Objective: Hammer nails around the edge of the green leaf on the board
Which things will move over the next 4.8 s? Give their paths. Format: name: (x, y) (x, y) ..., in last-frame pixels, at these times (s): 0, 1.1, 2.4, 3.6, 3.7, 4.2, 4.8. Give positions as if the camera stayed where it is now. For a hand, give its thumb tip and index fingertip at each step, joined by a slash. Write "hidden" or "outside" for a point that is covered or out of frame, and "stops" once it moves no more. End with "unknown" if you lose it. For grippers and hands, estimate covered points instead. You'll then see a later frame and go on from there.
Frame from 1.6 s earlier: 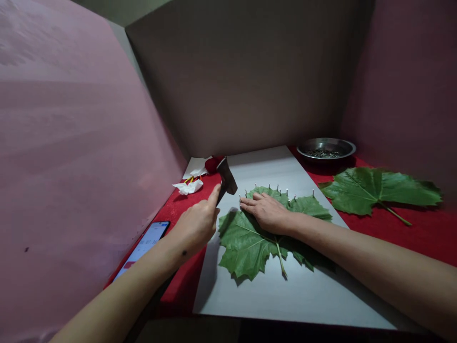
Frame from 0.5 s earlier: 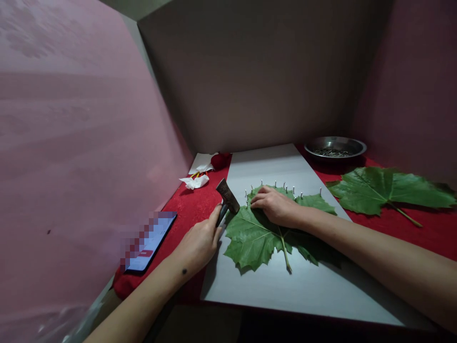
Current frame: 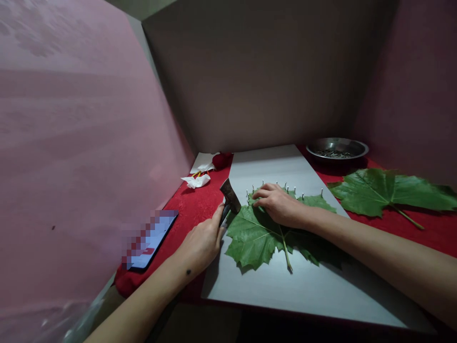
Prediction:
hammer with dark handle: (224, 215) (225, 206) (224, 200) (204, 201) (198, 230) stops
left hand: (224, 225)/(223, 205) (225, 216)/(223, 194) (224, 214)/(223, 190) (221, 206)/(218, 195) (231, 213)/(231, 199) (262, 253)/(262, 235) (262, 256)/(261, 238)
right hand: (264, 205)/(254, 210) (260, 212)/(244, 210) (260, 212)/(245, 210) (265, 206)/(256, 214) (268, 203)/(258, 209) (326, 230)/(313, 225) (347, 251)/(330, 238)

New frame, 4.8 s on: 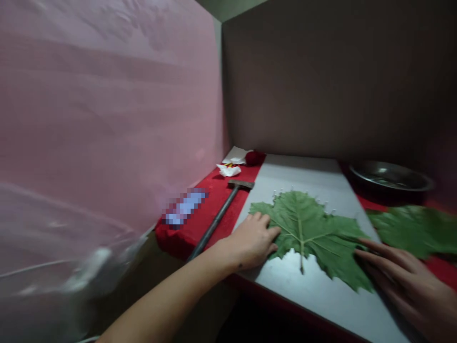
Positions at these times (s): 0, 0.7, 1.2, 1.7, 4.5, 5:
small metal nail: hidden hidden hidden hidden (389, 193) (374, 217)
left hand: (279, 248)/(280, 234) (280, 235)/(280, 229) (278, 230)/(280, 222) (294, 239)/(305, 232) unknown
right hand: (369, 274)/(352, 257) (369, 255)/(351, 241) (361, 256)/(347, 241) (358, 256)/(341, 244) (398, 191)/(386, 194) (383, 213)/(375, 219)

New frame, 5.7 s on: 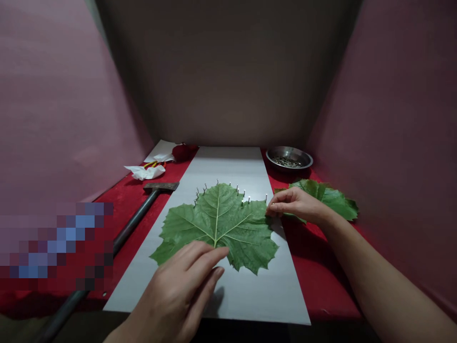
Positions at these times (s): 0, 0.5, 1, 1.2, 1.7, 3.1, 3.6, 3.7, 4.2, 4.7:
small metal nail: (267, 212) (273, 196) (268, 199) (268, 201) (268, 206) (272, 202) (268, 204) stops
left hand: (215, 274)/(233, 255) (252, 216)/(260, 213) (255, 220)/(258, 220) (256, 219)/(258, 220) (254, 221)/(258, 221) stops
right hand: (269, 209)/(268, 213) (276, 195)/(275, 199) (271, 202)/(267, 200) (270, 202)/(267, 204) (268, 207)/(267, 208) (270, 200)/(277, 199) (268, 205)/(270, 205) stops

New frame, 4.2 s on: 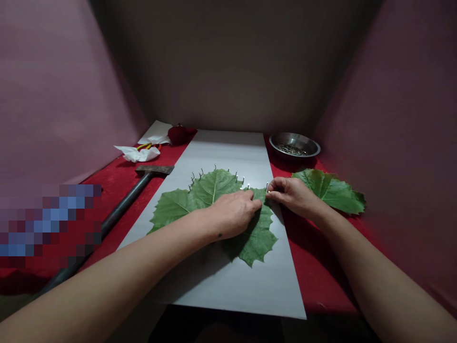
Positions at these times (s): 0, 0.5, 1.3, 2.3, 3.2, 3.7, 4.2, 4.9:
small metal nail: (267, 194) (267, 194) (267, 194) (275, 187) (273, 189) (269, 194) stops
right hand: (267, 195)/(270, 196) (266, 196)/(269, 197) (267, 195)/(269, 197) (273, 186)/(276, 188) (272, 189)/(274, 193) (269, 195)/(271, 198) stops

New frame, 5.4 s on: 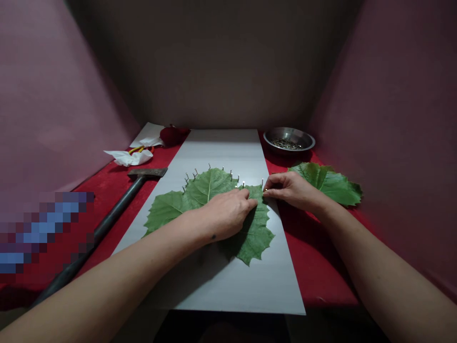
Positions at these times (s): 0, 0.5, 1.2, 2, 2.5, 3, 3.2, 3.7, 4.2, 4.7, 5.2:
hammer with dark handle: (120, 207) (120, 207) (120, 207) (120, 207) (124, 196) (176, 205) (217, 212) (238, 212) (240, 201) (244, 211) (244, 212)
left hand: (240, 210)/(254, 210) (239, 211)/(253, 211) (240, 210)/(251, 211) (158, 194)/(166, 184) (127, 208)/(123, 207) unknown

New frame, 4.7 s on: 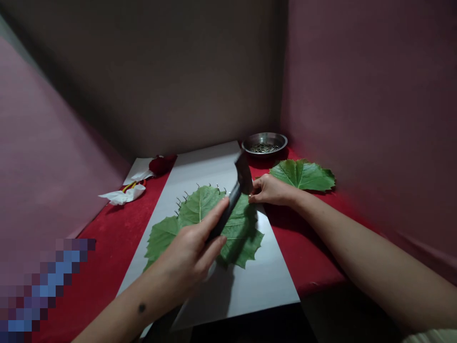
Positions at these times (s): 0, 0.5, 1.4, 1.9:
left hand: (223, 234)/(223, 198) (224, 238)/(229, 203) (226, 238)/(231, 202) (223, 239)/(226, 204)

